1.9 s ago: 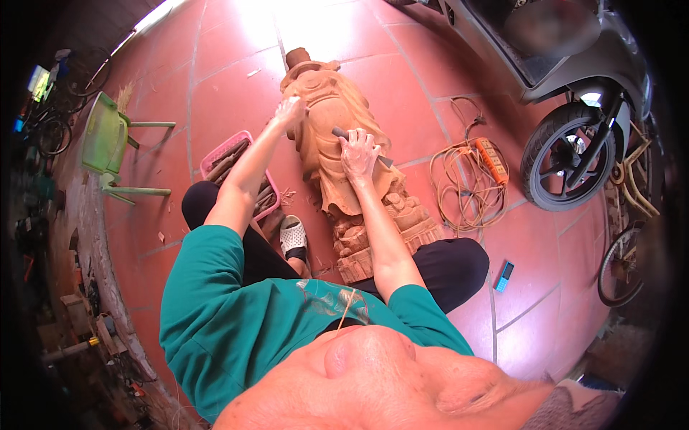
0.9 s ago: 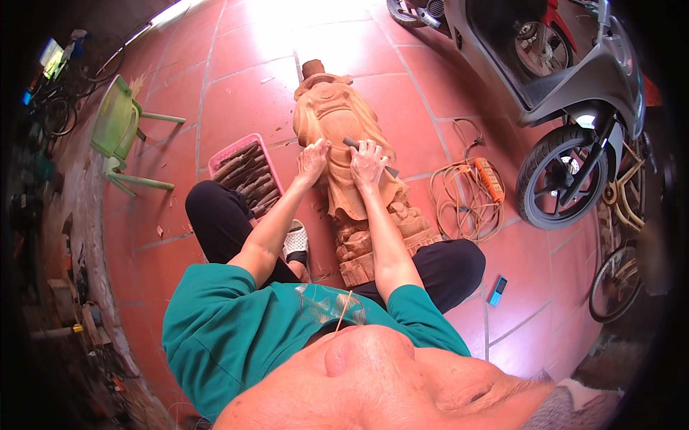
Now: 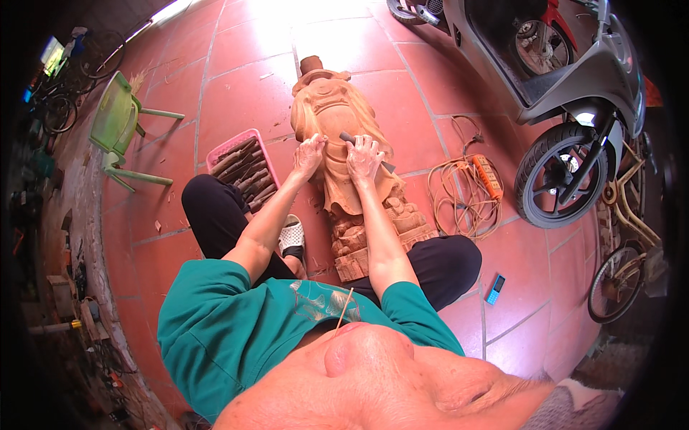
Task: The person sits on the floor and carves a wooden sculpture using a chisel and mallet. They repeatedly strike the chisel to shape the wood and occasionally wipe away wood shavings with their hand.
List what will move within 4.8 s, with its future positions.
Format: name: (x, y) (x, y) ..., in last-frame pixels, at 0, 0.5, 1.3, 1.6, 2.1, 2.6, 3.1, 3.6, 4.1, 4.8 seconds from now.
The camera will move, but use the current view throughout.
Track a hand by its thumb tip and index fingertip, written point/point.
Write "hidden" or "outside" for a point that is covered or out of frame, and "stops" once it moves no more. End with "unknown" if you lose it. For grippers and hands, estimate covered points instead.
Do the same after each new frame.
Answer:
small wooden-handled carving tool: (312, 146) (312, 146) (312, 146) (312, 147) (309, 149) (296, 119) (302, 139) (292, 114) (302, 138) (304, 142)

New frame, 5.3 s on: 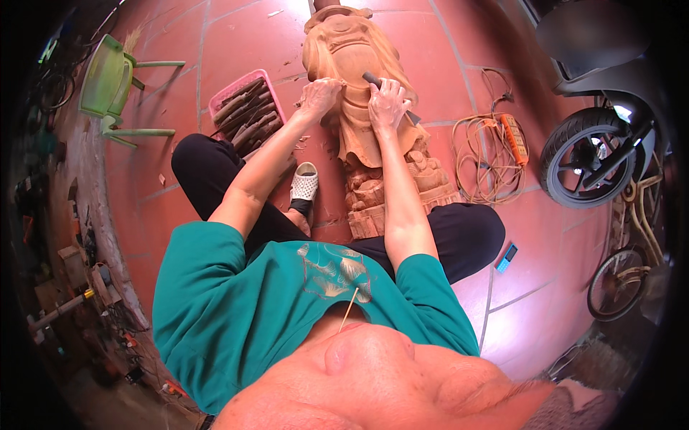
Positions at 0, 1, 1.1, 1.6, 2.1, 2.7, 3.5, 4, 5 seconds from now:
small wooden-handled carving tool: (321, 92) (310, 99) (312, 97) (314, 102) (315, 92) (317, 90) (310, 105) (317, 82) (311, 109)
left hand: (340, 84)/(339, 84) (324, 89)/(321, 87) (328, 86)/(325, 85) (331, 90)/(327, 93) (331, 80)/(327, 82) (332, 80)/(330, 79) (324, 97)/(323, 94) (332, 74)/(329, 72) (324, 100)/(322, 97)

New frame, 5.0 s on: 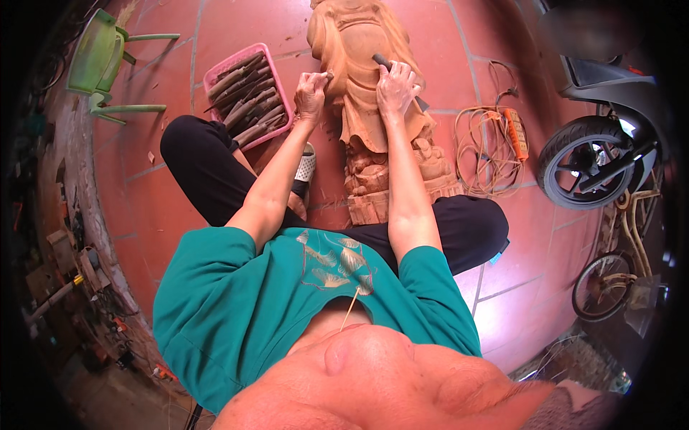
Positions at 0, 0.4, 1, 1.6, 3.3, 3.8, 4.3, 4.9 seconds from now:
small wooden-handled carving tool: (313, 87) (317, 61) (318, 57) (321, 70) (310, 69) (308, 86) (316, 58) (306, 77)
left hand: (327, 78)/(325, 75) (336, 50)/(332, 48) (337, 45)/(332, 44) (340, 57)/(336, 55) (316, 66)/(324, 61) (315, 80)/(322, 77) (330, 44)/(327, 44) (320, 66)/(316, 66)

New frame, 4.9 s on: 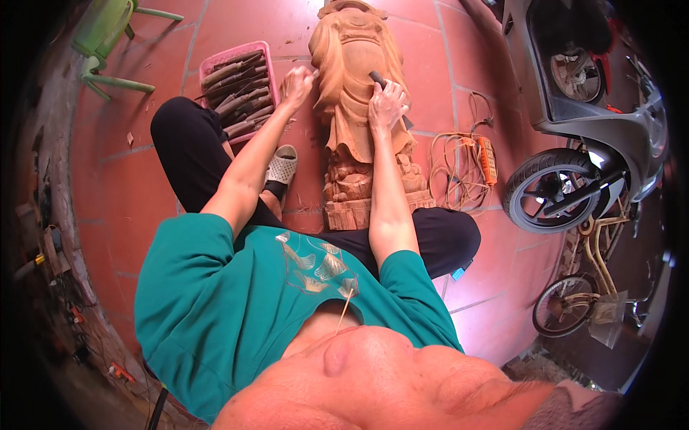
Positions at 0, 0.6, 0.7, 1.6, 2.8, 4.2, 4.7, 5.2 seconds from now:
small wooden-handled carving tool: (299, 84) (300, 104) (293, 94) (308, 65) (314, 55) (304, 73) (310, 41) (304, 79)
left hand: (315, 75)/(311, 75) (313, 92)/(309, 92) (309, 83)/(304, 85) (325, 57)/(321, 58) (328, 44)/(328, 42) (322, 62)/(323, 61) (328, 32)/(328, 34) (322, 68)/(321, 68)

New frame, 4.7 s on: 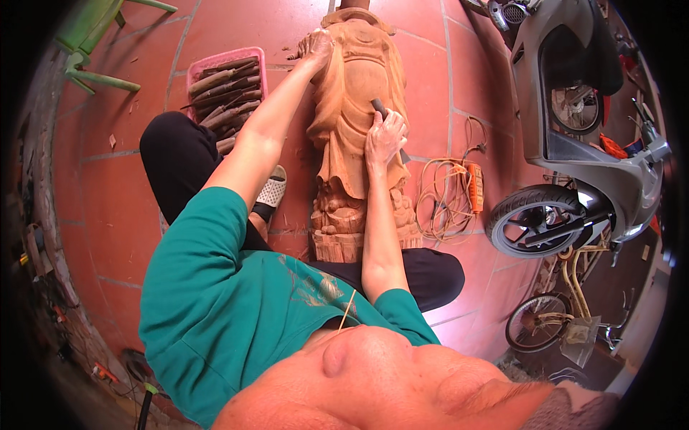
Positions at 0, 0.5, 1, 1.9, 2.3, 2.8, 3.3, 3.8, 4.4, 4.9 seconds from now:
small wooden-handled carving tool: (311, 48) (300, 91) (306, 82) (306, 87) (301, 85) (294, 97) (304, 85) (306, 78) (296, 86) (302, 88)
left hand: (331, 40)/(331, 42) (321, 81)/(320, 80) (327, 71)/(326, 69) (325, 72)/(327, 72) (317, 76)/(320, 73) (307, 92)/(315, 90) (321, 73)/(322, 73) (325, 65)/(322, 64) (314, 73)/(311, 73) (320, 76)/(317, 74)

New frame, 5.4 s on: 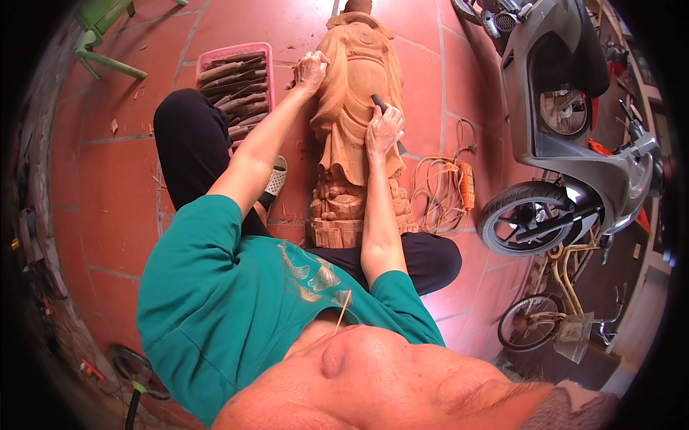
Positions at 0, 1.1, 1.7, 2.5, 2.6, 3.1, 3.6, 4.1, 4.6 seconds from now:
small wooden-handled carving tool: (307, 73) (308, 80) (302, 94) (310, 88) (310, 88) (313, 72) (308, 88) (305, 78) (303, 64)
left hand: (326, 61)/(323, 60) (322, 68)/(320, 67) (314, 85)/(311, 84) (320, 78)/(317, 78) (320, 76)/(316, 76) (332, 58)/(326, 58) (321, 75)/(317, 75) (318, 64)/(315, 65) (321, 53)/(317, 54)

